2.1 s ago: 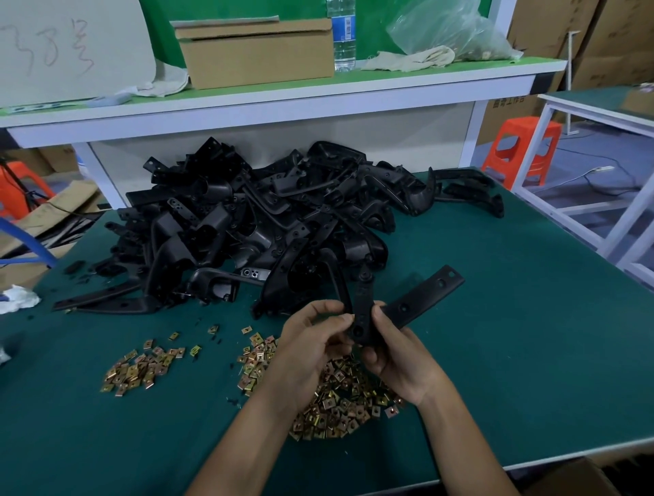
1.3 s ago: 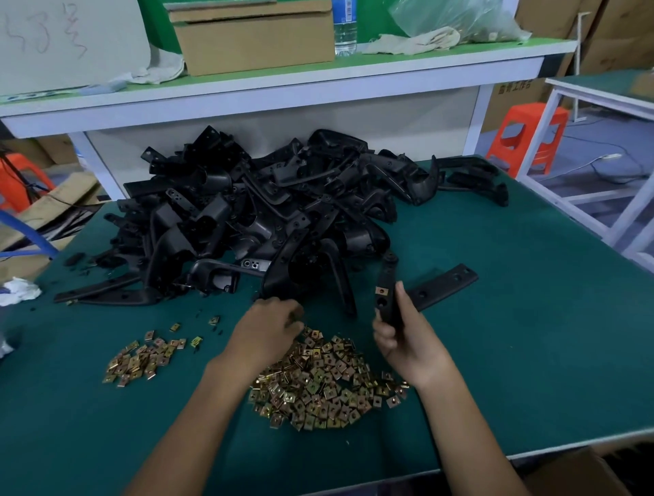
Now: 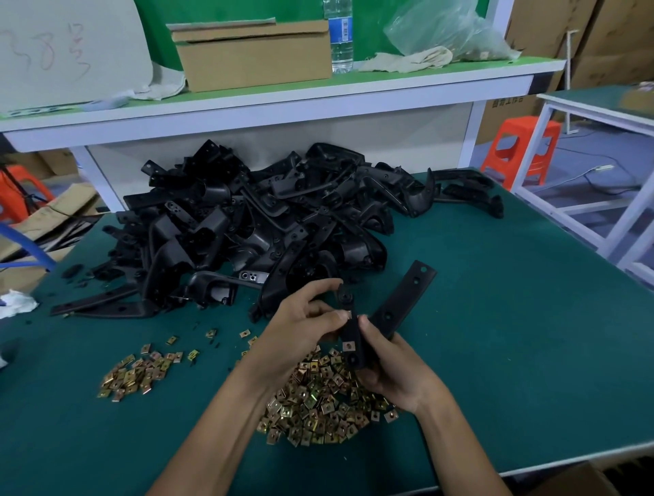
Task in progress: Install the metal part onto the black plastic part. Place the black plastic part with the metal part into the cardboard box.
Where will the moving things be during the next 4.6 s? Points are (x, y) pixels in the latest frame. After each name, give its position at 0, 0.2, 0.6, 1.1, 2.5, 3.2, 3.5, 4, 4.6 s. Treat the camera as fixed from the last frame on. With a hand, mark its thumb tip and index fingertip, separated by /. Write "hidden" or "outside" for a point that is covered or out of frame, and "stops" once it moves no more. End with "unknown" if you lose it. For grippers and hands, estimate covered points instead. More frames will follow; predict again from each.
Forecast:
black plastic angled bracket: (386, 317) (382, 315) (464, 335) hidden hidden hidden hidden hidden hidden
black plastic angled bracket: hidden hidden hidden hidden (337, 408) (424, 325) (412, 324) (406, 328) (396, 333)
small brass clip nut: (348, 347) (347, 347) (444, 382) hidden hidden hidden hidden hidden hidden
small brass clip nut: (346, 314) (343, 316) (421, 348) hidden hidden hidden hidden hidden hidden
left hand: (347, 310)/(346, 282) (342, 314)/(345, 292) (342, 326)/(347, 310) (351, 329)/(362, 322) (319, 282)/(335, 277) (316, 352)/(318, 349) (352, 397)/(347, 393) (341, 391)/(337, 388) (341, 360)/(341, 353)
right hand: (359, 316)/(347, 333) (354, 317)/(344, 330) (462, 360)/(461, 356) outside (338, 359)/(351, 370) (432, 312)/(427, 317) (422, 307)/(422, 317) (416, 310)/(414, 319) (399, 316)/(393, 316)

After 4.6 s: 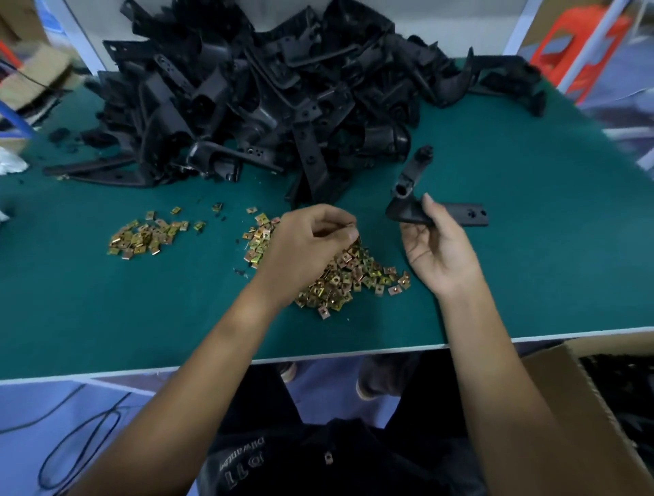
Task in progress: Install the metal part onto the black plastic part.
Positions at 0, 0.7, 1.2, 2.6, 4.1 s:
black plastic angled bracket: (414, 211) (414, 210) (414, 212) (395, 216) (414, 211)
small brass clip nut: (328, 457) hidden hidden (339, 202) (394, 195)
left hand: (354, 231)/(355, 225) (342, 467)/(330, 460) (379, 403)/(387, 394) (341, 206)/(341, 191) (357, 254)/(349, 249)
right hand: (419, 197)/(412, 197) (419, 198)/(415, 199) (421, 198)/(414, 200) (393, 205)/(396, 209) (412, 198)/(407, 202)

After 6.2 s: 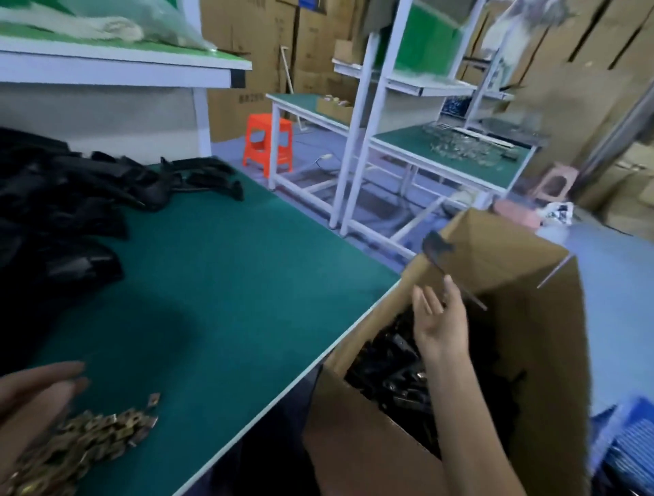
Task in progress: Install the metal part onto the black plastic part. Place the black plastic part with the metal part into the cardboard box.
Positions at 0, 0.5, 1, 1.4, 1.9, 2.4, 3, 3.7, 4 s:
black plastic angled bracket: outside outside outside (114, 330) (4, 354) (132, 292) (118, 347) (94, 361) (106, 356)

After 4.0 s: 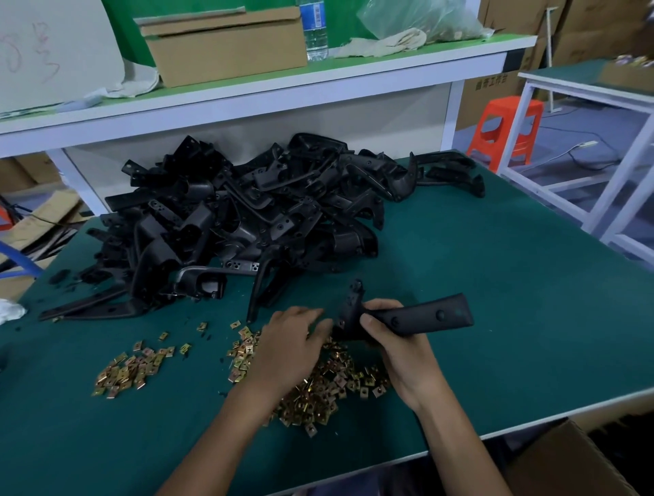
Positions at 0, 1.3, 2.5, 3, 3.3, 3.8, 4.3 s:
black plastic angled bracket: (262, 281) (262, 281) hidden (242, 258) (392, 335) (455, 324) (426, 322)
left hand: (326, 317)/(320, 304) (336, 317)/(336, 307) unknown

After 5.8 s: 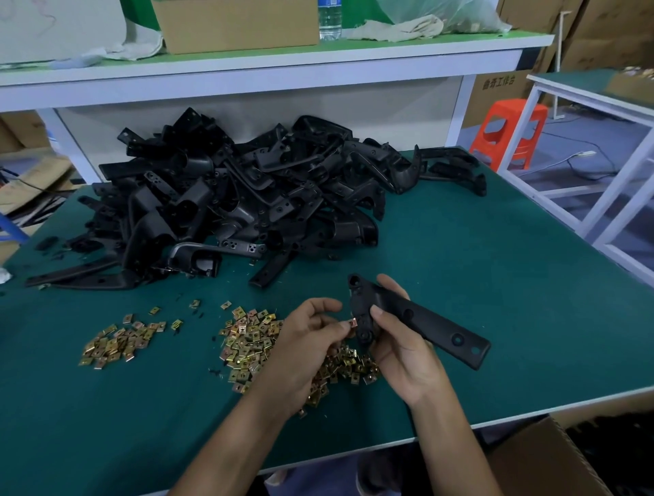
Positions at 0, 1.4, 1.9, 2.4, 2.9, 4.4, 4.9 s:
black plastic angled bracket: (277, 263) (277, 263) (277, 263) (277, 263) (277, 263) (277, 263) (252, 208)
small brass clip nut: (353, 323) (366, 319) (365, 321) (360, 327) (355, 332) hidden hidden
small brass clip nut: hidden (310, 305) (322, 307) (335, 308) (337, 307) hidden hidden
left hand: (348, 324)/(343, 308) (314, 312)/(315, 296) (305, 308)/(308, 300) (333, 313)/(338, 302) (336, 313)/(332, 301) (270, 273)/(256, 259) (221, 205)/(222, 208)
right hand: (370, 310)/(372, 277) (374, 308)/(375, 279) (372, 307)/(374, 280) (368, 309)/(366, 282) (363, 314)/(362, 283) (512, 338)/(506, 318) (386, 348)/(392, 313)

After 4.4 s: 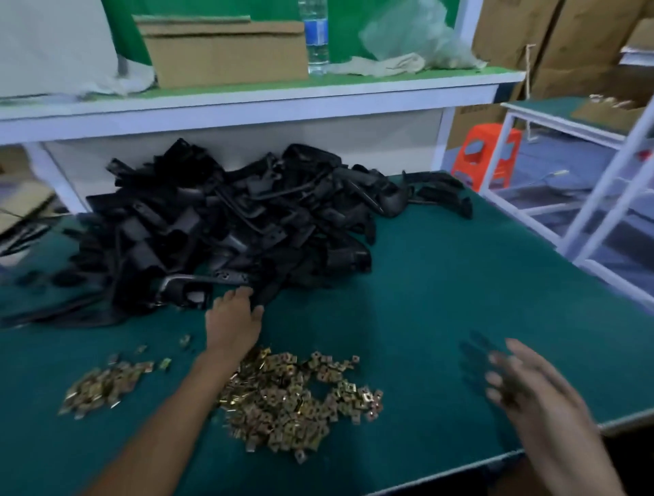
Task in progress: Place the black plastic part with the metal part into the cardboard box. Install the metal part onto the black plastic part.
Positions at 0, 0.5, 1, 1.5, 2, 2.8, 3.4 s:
black plastic angled bracket: (269, 288) (247, 244) (429, 320) (434, 336) (416, 339) (401, 341) (396, 342)
left hand: (263, 303)/(248, 289) (215, 240)/(215, 243) (328, 333)/(331, 324) (353, 352)/(349, 348) (342, 354)/(347, 347) (350, 364)/(355, 363) (356, 360)/(350, 345)
right hand: (510, 365)/(503, 345) (386, 382)/(391, 346) (422, 312)/(421, 293) (425, 325)/(418, 303) (388, 335)/(387, 310) (367, 344)/(374, 311) (362, 342)/(366, 314)

